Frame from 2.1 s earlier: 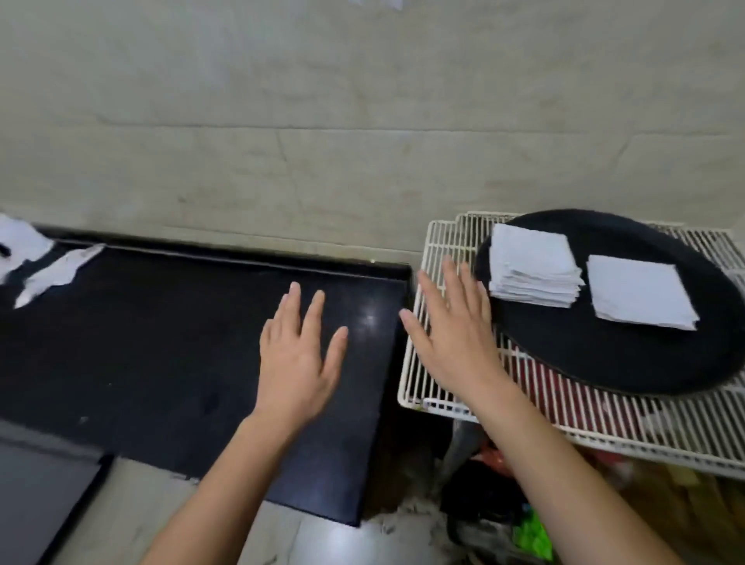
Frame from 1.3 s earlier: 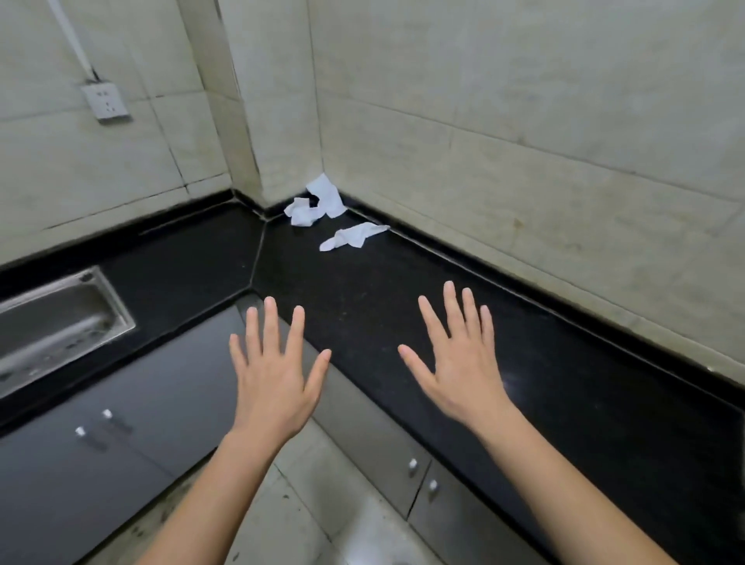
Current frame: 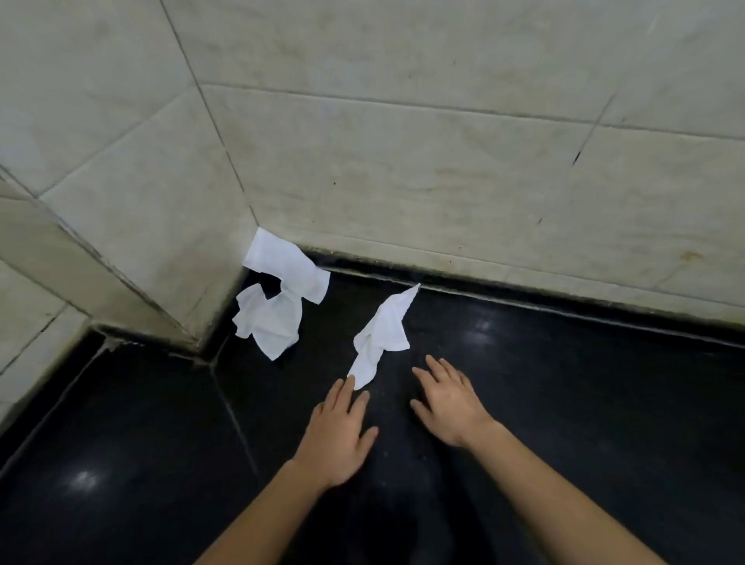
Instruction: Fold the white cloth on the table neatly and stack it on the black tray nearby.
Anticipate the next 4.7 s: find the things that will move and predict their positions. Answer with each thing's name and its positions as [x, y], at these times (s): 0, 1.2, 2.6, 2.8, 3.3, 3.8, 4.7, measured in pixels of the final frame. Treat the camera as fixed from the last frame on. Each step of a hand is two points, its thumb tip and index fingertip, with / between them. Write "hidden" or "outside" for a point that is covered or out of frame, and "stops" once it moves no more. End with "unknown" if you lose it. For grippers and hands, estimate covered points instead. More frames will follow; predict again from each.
white cloth: [382, 333] [403, 380] [393, 454] [388, 446] [388, 442] [381, 439] [391, 439]
left hand: [376, 424]/[365, 385] [328, 360]/[327, 368] [335, 473]/[328, 461] [331, 437]/[325, 431] [330, 419]/[325, 416] [362, 452]/[347, 420] [362, 453]/[350, 412]
right hand: [414, 397]/[417, 362] [463, 351]/[468, 360] [454, 456]/[453, 450] [443, 419]/[441, 416] [437, 406]/[438, 401] [382, 448]/[388, 410] [433, 441]/[438, 446]

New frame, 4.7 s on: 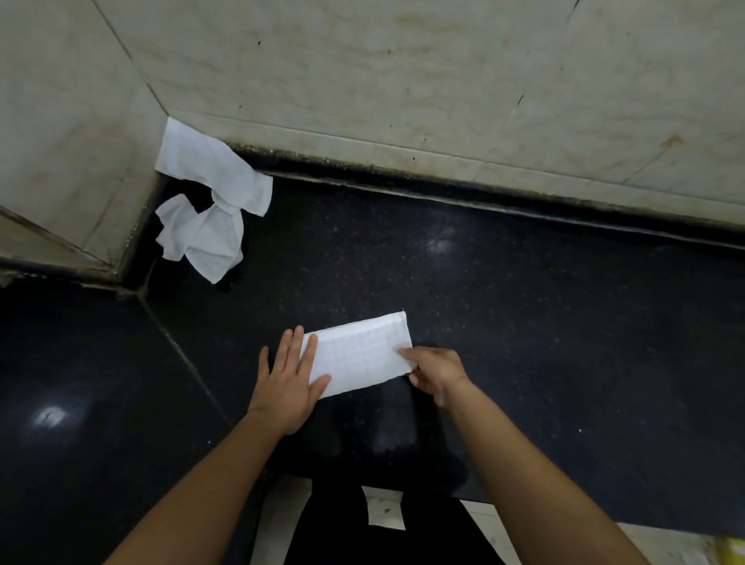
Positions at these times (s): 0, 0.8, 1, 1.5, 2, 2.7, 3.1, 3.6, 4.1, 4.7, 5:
white cloth: [355, 354] [318, 358] [315, 355] [314, 365] [317, 368] [318, 370] [312, 355] [434, 396] outside outside outside
left hand: [326, 373]/[310, 332] [264, 354]/[277, 354] [257, 355]/[274, 355] [298, 370]/[293, 336] [302, 380]/[293, 347] [287, 349]/[288, 340] [286, 362]/[286, 350] [403, 378]/[409, 366] outside outside outside
right hand: [399, 352]/[403, 356] [324, 348]/[327, 325] [291, 371]/[297, 347] [327, 368]/[330, 326] [323, 378]/[332, 329] [332, 338]/[339, 335] [345, 350]/[341, 341] [484, 400]/[482, 385] outside outside outside

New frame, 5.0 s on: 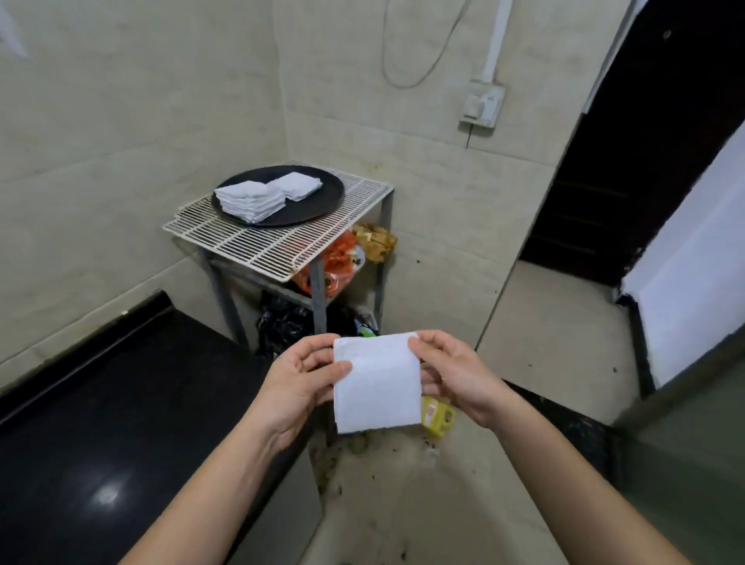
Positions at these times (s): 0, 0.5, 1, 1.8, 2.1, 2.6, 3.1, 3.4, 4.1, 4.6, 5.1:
white cloth: [377, 382] [351, 229] [317, 165] [297, 167] [297, 169] [311, 147] hidden hidden hidden hidden hidden
left hand: [348, 368]/[342, 344] [331, 219]/[321, 206] [298, 165]/[285, 162] [274, 172]/[256, 164] [289, 179]/[273, 179] [234, 147]/[202, 146] outside unknown
right hand: [408, 339]/[401, 345] [370, 201]/[365, 206] [328, 160]/[319, 155] [300, 161]/[294, 157] [303, 170]/[295, 169] [262, 140]/[252, 129] [38, 287]/outside outside unknown

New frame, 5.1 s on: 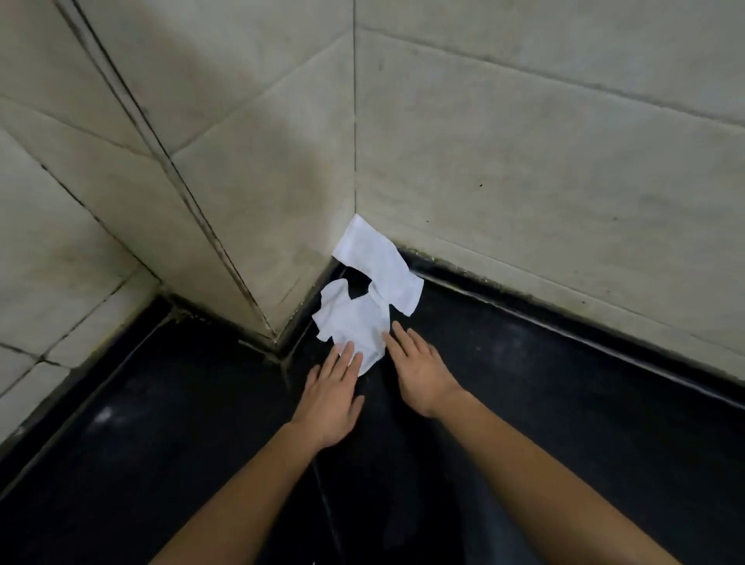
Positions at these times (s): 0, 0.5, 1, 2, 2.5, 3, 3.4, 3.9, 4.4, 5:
white cloth: [354, 323] [364, 395] [408, 493] [420, 412] [401, 501] [406, 536] [398, 506] [398, 492] [391, 493] [390, 499]
left hand: [363, 391]/[357, 347] [347, 480]/[345, 461] [353, 492]/[356, 481] [343, 419]/[347, 419] outside outside [325, 517]/[327, 508] [321, 484]/[319, 473] [359, 508]/[344, 466] [379, 533]/[354, 471]
right hand: [406, 375]/[388, 327] [396, 451]/[397, 447] [447, 507]/[451, 488] [544, 398]/[538, 395] outside/[481, 564] outside [461, 479]/[456, 473] [449, 446]/[445, 436] [383, 490]/[386, 449] [417, 493]/[427, 446]

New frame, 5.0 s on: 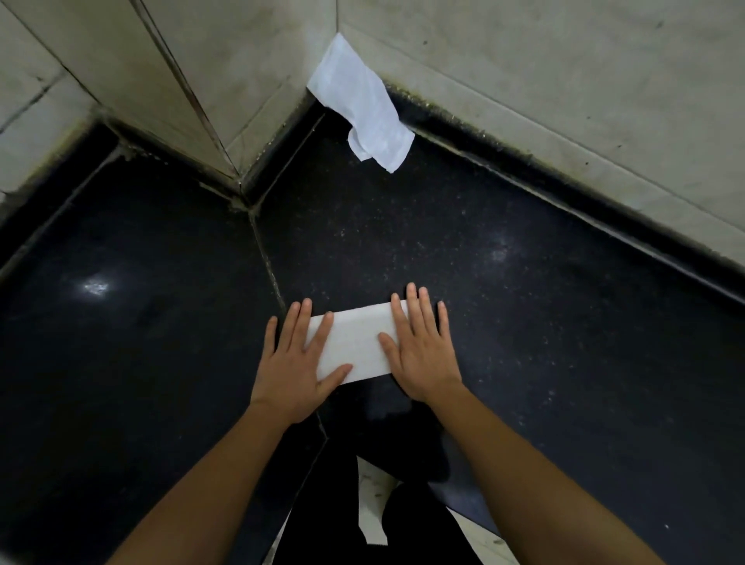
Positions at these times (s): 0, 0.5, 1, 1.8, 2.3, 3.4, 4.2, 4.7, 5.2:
white cloth: [360, 343] [363, 340] [368, 344] [353, 351] [325, 340] [324, 347] [329, 353] stops
left hand: [345, 364]/[325, 314] [330, 355]/[313, 314] [360, 311]/[363, 278] [385, 306]/[397, 300] [282, 331]/[291, 320] [300, 353]/[266, 324] [303, 378]/[294, 371] [310, 370]/[299, 330] [328, 346]/[327, 304]
right hand: [385, 334]/[399, 297] [390, 343]/[406, 301] [434, 347]/[447, 343] [404, 359]/[411, 358] [301, 377]/[303, 367] [350, 357]/[360, 336] [369, 363]/[367, 350] [344, 364]/[351, 316] [343, 377]/[371, 336]

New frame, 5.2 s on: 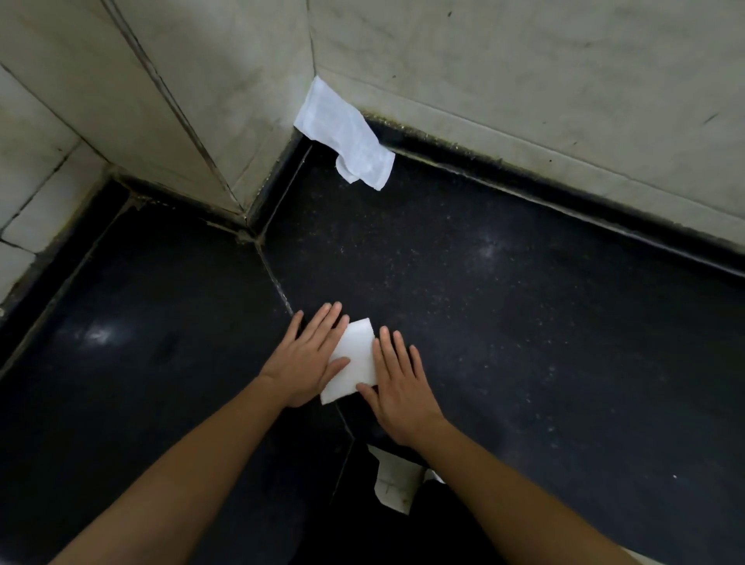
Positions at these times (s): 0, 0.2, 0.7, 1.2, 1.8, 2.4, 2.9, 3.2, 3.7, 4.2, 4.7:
white cloth: [350, 360] [351, 361] [345, 372] [426, 326] outside outside outside outside outside outside outside
left hand: [345, 353]/[338, 317] [345, 352]/[339, 314] [354, 327]/[374, 330] [415, 311]/[416, 312] outside outside outside outside outside outside outside
right hand: [362, 381]/[381, 340] [359, 378]/[382, 344] [376, 376]/[380, 373] [467, 328]/[464, 331] outside outside outside outside outside outside outside

